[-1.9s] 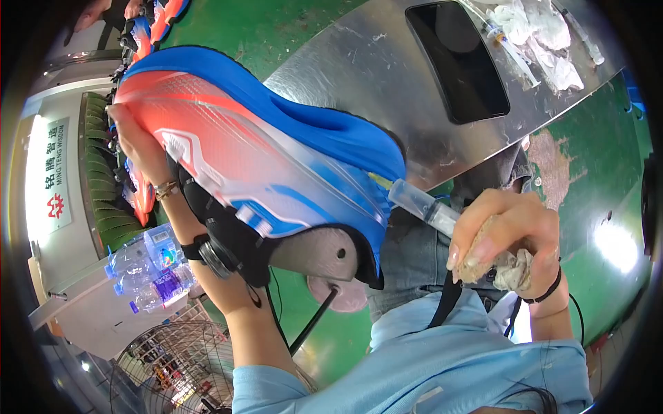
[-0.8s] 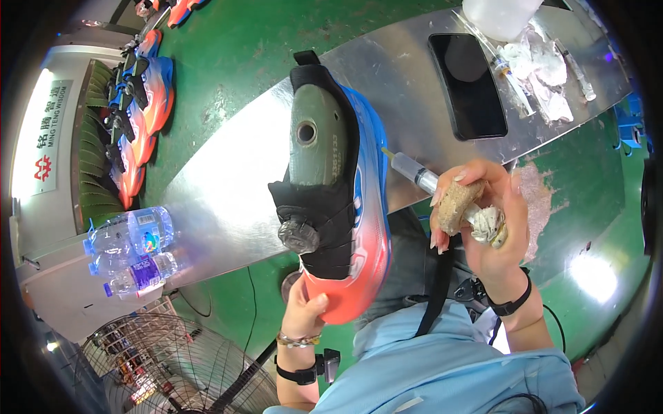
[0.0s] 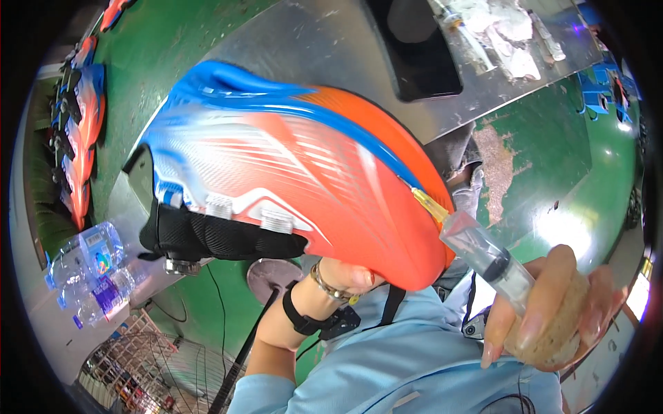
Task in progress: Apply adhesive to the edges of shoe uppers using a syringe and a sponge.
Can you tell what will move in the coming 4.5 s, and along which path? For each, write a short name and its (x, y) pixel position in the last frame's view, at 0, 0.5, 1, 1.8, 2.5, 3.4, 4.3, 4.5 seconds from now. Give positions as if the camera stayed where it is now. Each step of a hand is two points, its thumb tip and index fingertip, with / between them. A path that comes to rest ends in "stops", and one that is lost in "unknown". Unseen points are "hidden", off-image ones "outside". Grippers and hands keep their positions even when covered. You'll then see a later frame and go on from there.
coral and blue sneaker: (295, 176) (316, 133) (311, 92) (254, 51) (101, 77) stops
syringe with sponge and wad of tissue: (518, 288) (554, 252) (533, 247) (572, 244) (531, 82) (497, 62) (495, 54) (500, 53)
left hand: (349, 284)/(387, 195) (416, 185)/(423, 96) (422, 98)/(423, 59) (317, 26)/(348, 39) (197, 214)/(180, 191) (176, 210)/(163, 207) (175, 219)/(166, 205) (181, 219)/(176, 204)
right hand: (607, 283)/(581, 309) (623, 290)/(613, 286) (592, 331)/(570, 305) (577, 331)/(576, 293) (554, 91)/(540, 68) (506, 58)/(505, 44) (503, 55)/(501, 41) (503, 53)/(502, 40)

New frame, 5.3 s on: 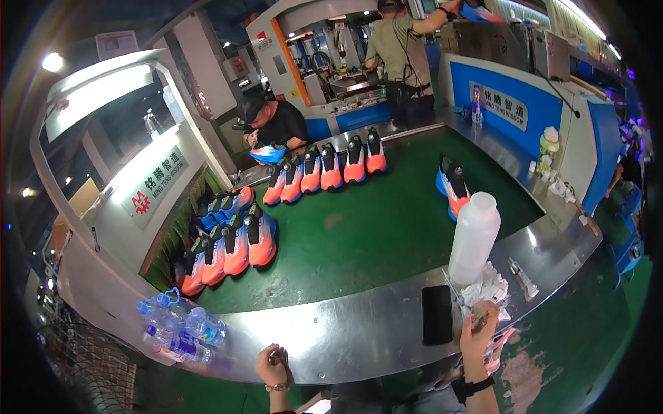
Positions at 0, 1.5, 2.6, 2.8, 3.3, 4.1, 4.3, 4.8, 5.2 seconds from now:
coral and blue sneaker: (453, 187) (453, 187) (453, 187) (453, 187) (453, 187) (453, 187) (453, 190) (431, 224) (315, 363)
syringe with sponge and wad of tissue: (480, 314) hidden (487, 306) (487, 306) (488, 311) (469, 328) (468, 326) (470, 327) (484, 319)
left hand: (274, 358)/(277, 348) (287, 357)/(291, 349) (286, 356)/(292, 350) (286, 357)/(292, 350) (283, 358)/(288, 350) (437, 232)/(447, 240) (455, 219)/(468, 230) (446, 269)/(450, 280) (276, 395)/(279, 395)

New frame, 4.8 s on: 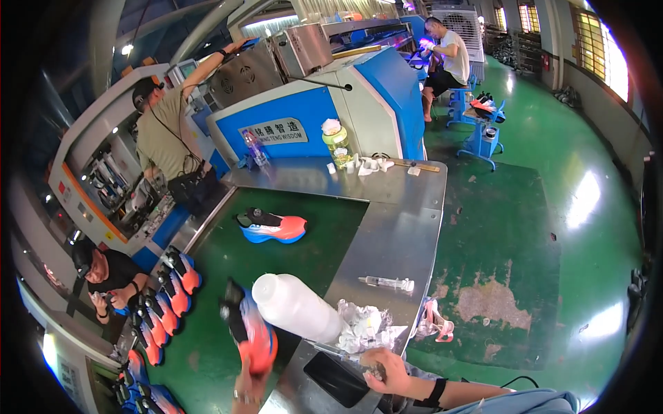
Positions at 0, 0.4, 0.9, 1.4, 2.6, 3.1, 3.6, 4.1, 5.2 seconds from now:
coral and blue sneaker: (249, 326) outside outside outside outside outside outside outside outside
syringe with sponge and wad of tissue: (373, 364) (378, 349) (384, 344) outside outside outside outside outside outside
left hand: (303, 341)/(319, 341) outside outside outside outside outside outside outside outside
right hand: (362, 375)/(365, 359) (375, 354)/(374, 340) (390, 341)/(382, 329) outside outside outside outside outside outside

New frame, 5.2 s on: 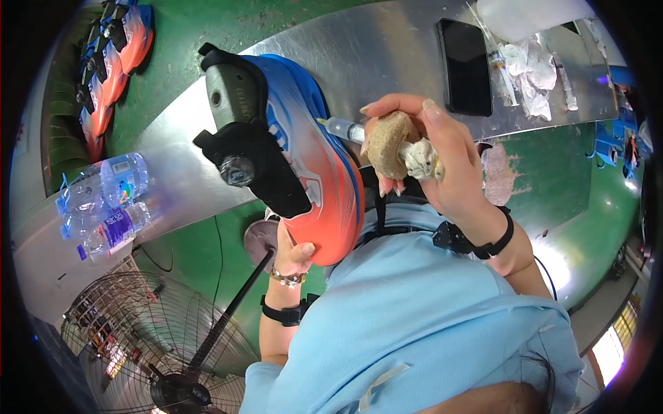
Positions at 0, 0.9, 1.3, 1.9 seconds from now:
coral and blue sneaker: (290, 155) (314, 94) (313, 76) (304, 43)
syringe with sponge and wad of tissue: (381, 142) (512, 164) (508, 142) (480, 143)
left hand: (310, 246)/(308, 198) (386, 117)/(383, 75) (394, 81)/(385, 47) (378, 30)/(389, 30)
right hand: (430, 103)/(368, 117) (606, 223)/(568, 126) (599, 210)/(540, 114) (536, 195)/(486, 140)

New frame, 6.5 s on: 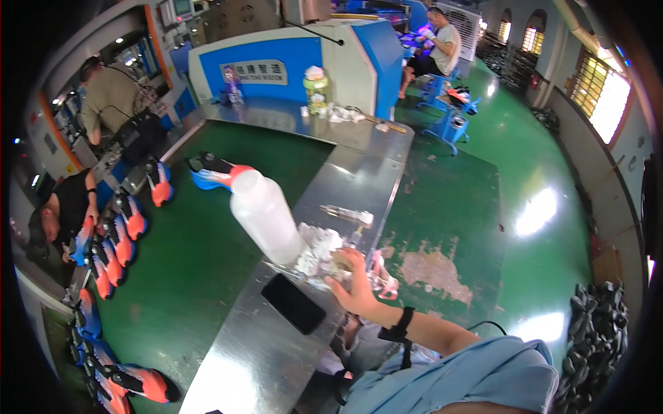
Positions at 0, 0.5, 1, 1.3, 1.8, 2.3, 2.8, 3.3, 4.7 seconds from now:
coral and blue sneaker: (220, 173) (220, 173) (221, 172) (198, 208) outside outside outside outside (225, 403)
syringe with sponge and wad of tissue: (340, 269) (344, 270) (345, 270) (338, 279) (352, 267) (343, 291) (291, 400) (279, 395) (294, 380)
right hand: (330, 280)/(342, 254) (331, 296)/(339, 269) (332, 304)/(339, 277) (333, 301)/(337, 276) (349, 278)/(343, 260) (377, 282)/(342, 265) (353, 379)/(314, 393) (304, 378)/(290, 387) (309, 366)/(296, 378)

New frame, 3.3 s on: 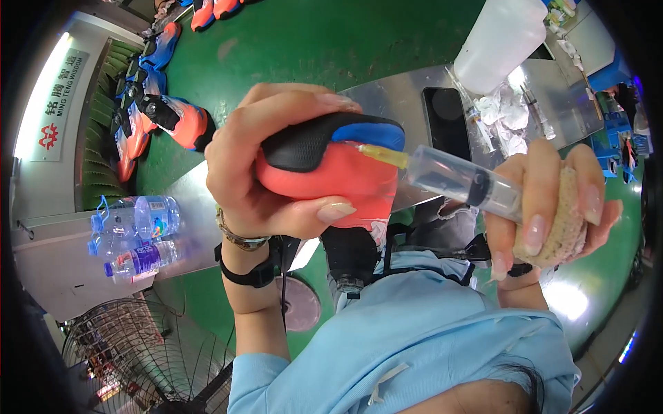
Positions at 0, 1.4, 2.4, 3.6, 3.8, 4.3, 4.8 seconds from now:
coral and blue sneaker: (337, 181) (279, 169) (291, 181) (344, 147) (352, 136) (356, 118) (362, 90)
syringe with sponge and wad of tissue: (508, 202) (419, 194) (388, 159) (470, 196) (482, 185) (466, 177) (459, 179)
left hand: (349, 243)/(309, 91) (186, 104)/(202, 90) (239, 247)/(253, 243) (378, 181)/(390, 154) (390, 157)/(404, 137) (396, 116)/(405, 107) (389, 94)/(402, 102)
right hand: (616, 209)/(584, 205) (451, 193)/(420, 194) (414, 146)/(383, 144) (528, 208)/(477, 187) (539, 203)/(491, 179) (505, 209)/(476, 178) (473, 221)/(456, 193)

